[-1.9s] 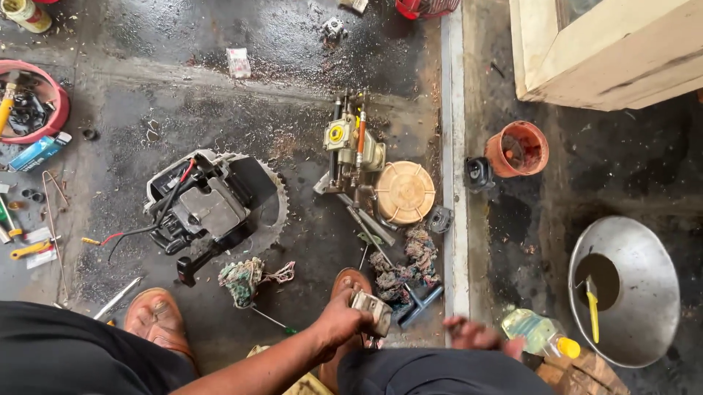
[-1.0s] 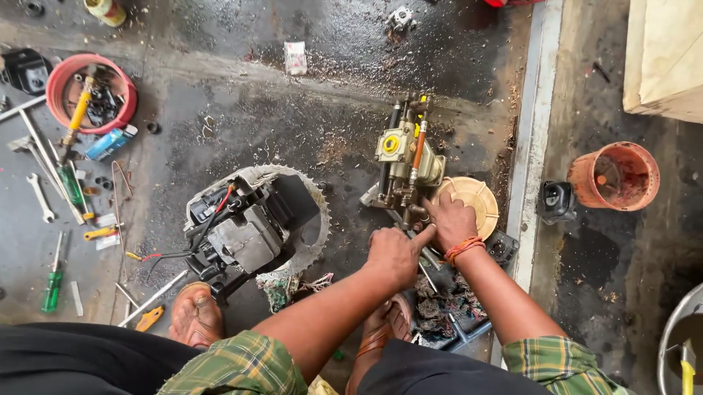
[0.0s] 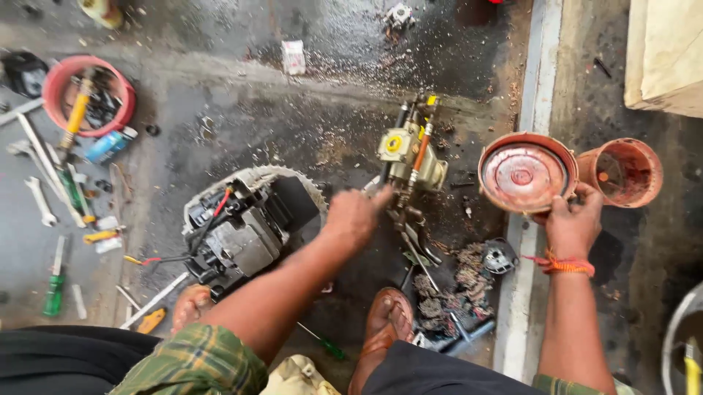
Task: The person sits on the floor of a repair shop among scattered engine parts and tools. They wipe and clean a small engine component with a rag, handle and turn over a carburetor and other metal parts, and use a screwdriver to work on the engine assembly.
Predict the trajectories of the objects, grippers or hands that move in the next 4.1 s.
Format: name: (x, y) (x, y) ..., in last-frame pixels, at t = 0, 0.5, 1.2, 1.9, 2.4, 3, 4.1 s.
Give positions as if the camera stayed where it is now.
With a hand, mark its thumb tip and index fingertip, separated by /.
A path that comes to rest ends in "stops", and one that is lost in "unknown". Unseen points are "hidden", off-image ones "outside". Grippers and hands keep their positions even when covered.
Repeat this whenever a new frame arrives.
round orange plastic lid: (526, 174) (475, 103) stops
sprayer pump assembly with yellow lever: (409, 154) (404, 152) (390, 138) (379, 127) (378, 119) (378, 119) (375, 131)
black air filter housing with choke plate: (498, 257) (498, 257) (498, 257) (498, 257) (498, 257) hidden (483, 277)
left hand: (369, 211)/(388, 192) (400, 225)/(412, 210) (371, 224)/(373, 192) (355, 196)/(352, 181) (364, 189)/(361, 190) (361, 189)/(350, 176) (407, 320)/(410, 296)
right hand: (557, 197)/(572, 186) (480, 172)/(486, 160) (463, 196)/(462, 191) (494, 244)/(497, 237) (504, 260)/(511, 247) (450, 320)/(449, 301) (471, 276)/(488, 257)

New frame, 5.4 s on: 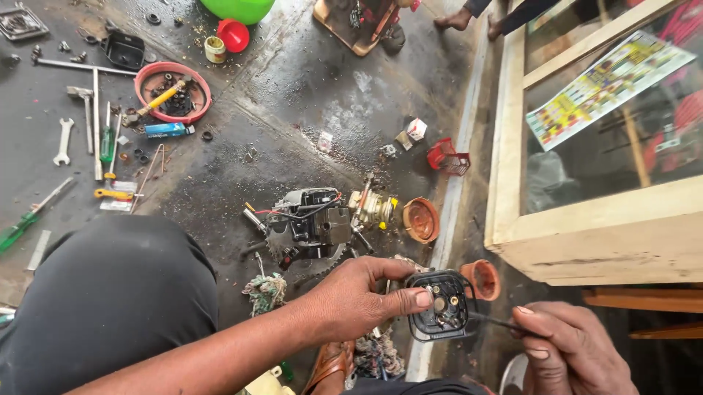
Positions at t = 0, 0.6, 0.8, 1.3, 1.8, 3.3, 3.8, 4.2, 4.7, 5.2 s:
metal muffler: hidden hidden hidden (391, 327) hidden (419, 312) (378, 338) (386, 316) (392, 302) (405, 247)
black air filter housing with choke plate: (438, 305) (440, 313) (435, 312) (430, 312) (426, 309) (490, 347) (632, 337) (442, 324) (472, 314) hidden
long black bolt: (500, 323) (461, 302) (449, 303) hidden hidden hidden hidden hidden hidden hidden
left hand: (428, 298)/(421, 283) (427, 312)/(416, 304) (425, 305)/(414, 307) (416, 294)/(410, 308) (414, 298)/(404, 301) (440, 361)/(420, 333) (381, 353)/(375, 343) (324, 352)/(315, 348) (391, 305)/(388, 302) (401, 254)/(401, 251)
right hand: (531, 329)/(526, 311) (488, 314)/(500, 309) (473, 317)/(481, 312) (451, 332)/(441, 302) (457, 330)/(456, 271) (492, 365)/(525, 317) (653, 356)/(654, 342) (448, 324)/(451, 322) (466, 313)/(475, 310) (468, 263)/(474, 253)

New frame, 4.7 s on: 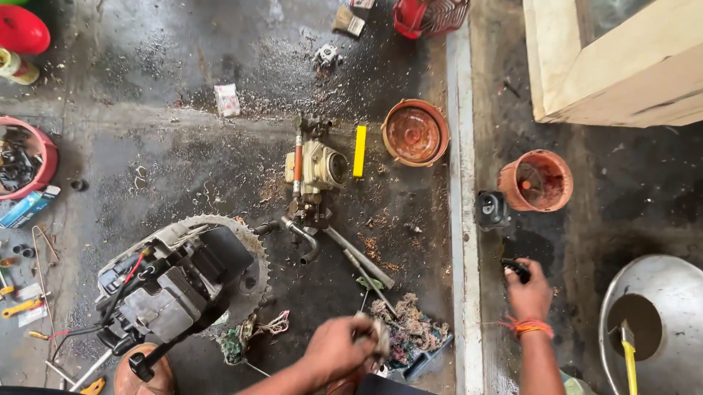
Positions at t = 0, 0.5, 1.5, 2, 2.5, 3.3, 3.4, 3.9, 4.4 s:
metal muffler: (376, 336) (382, 234) hidden hidden (389, 248) (386, 236) stops
left hand: (372, 346)/(372, 335) (378, 249)/(380, 239) (357, 179)/(357, 174) unknown
right hand: (507, 271)/(520, 260) (482, 219)/(488, 200) (440, 160)/(442, 150) (442, 151)/(443, 131) (445, 153)/(444, 146) (444, 151)/(445, 149) (444, 152)/(445, 150) (483, 114)/(486, 110) (490, 114)/(501, 89)

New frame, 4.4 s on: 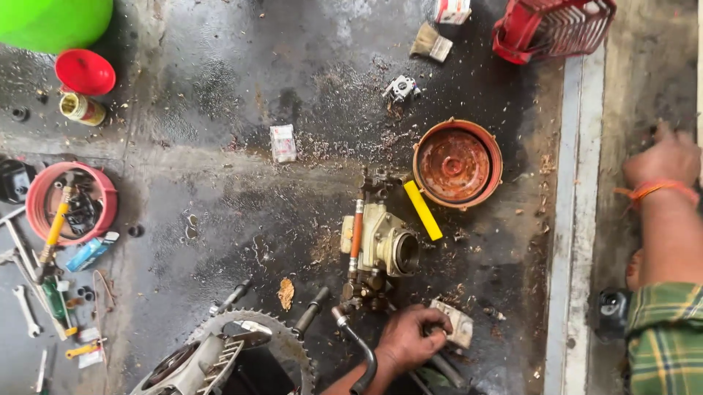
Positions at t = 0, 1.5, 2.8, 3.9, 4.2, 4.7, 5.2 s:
metal muffler: (451, 324) outside outside outside outside outside outside
left hand: (441, 338)/(446, 332) (442, 394)/outside outside outside outside outside outside
right hand: (639, 159)/(667, 124) outside outside outside outside outside outside

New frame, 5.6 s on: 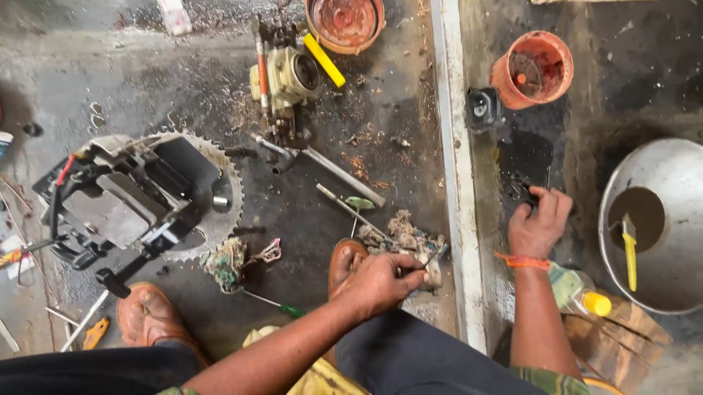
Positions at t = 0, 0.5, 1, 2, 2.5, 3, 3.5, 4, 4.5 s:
metal muffler: (428, 273) (431, 283) (430, 283) (425, 273) (422, 267) (427, 265) (435, 274) (287, 366) outside
black air filter housing with choke plate: (523, 192) (516, 191) (522, 182) (519, 192) (538, 187) (545, 194) (551, 201) hidden hidden
long black bolt: (548, 178) (538, 178) (541, 169) (493, 197) (493, 197) (493, 197) (485, 198) (465, 199) (420, 266)
long black bolt: (427, 262) (438, 259) (440, 264) (435, 257) (427, 251) (420, 245) (424, 248) (254, 309) hidden
left hand: (424, 277)/(418, 271) (436, 286)/(426, 282) (437, 292)/(426, 284) (428, 282)/(422, 276) (416, 265)/(415, 270) (416, 257)/(418, 275) (418, 260)/(427, 277) (234, 349)/(274, 364) outside
right hand: (530, 207)/(534, 192) (524, 208)/(525, 192) (531, 200)/(530, 184) (528, 211)/(527, 195) (533, 195)/(561, 178) (528, 195)/(532, 186) (488, 205)/(495, 198) (501, 229)/(486, 208) outside

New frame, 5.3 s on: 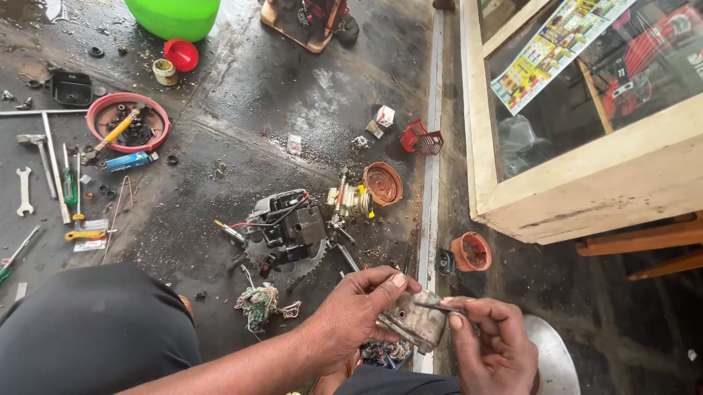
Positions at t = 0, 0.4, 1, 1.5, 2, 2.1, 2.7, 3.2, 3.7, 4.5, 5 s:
metal muffler: (415, 319) (418, 326) (409, 320) (400, 312) (405, 306) (408, 306) (423, 297) (412, 309) (424, 336) (411, 318) (407, 316)
long black bolt: hidden hidden (405, 257) (391, 249) (378, 241) (379, 239) (391, 239) hidden hidden hidden hidden
left hand: (400, 275)/(416, 295) (405, 280)/(423, 297) (401, 276)/(422, 283) (387, 265)/(396, 274) (382, 259)/(395, 272) (385, 259)/(397, 270) (391, 258)/(396, 273) (394, 262)/(399, 267) (423, 293)/(426, 285) (410, 279)/(402, 280) (410, 277)/(402, 280)
right hand: (461, 318)/(473, 305) (450, 314)/(455, 305) (395, 346)/(424, 285) (393, 333)/(411, 287) (410, 328)/(429, 291) (418, 328)/(432, 291) (443, 317)/(449, 279) (405, 328)/(414, 285) (437, 302)/(438, 268) (443, 313)/(432, 300) (434, 315)/(420, 294)

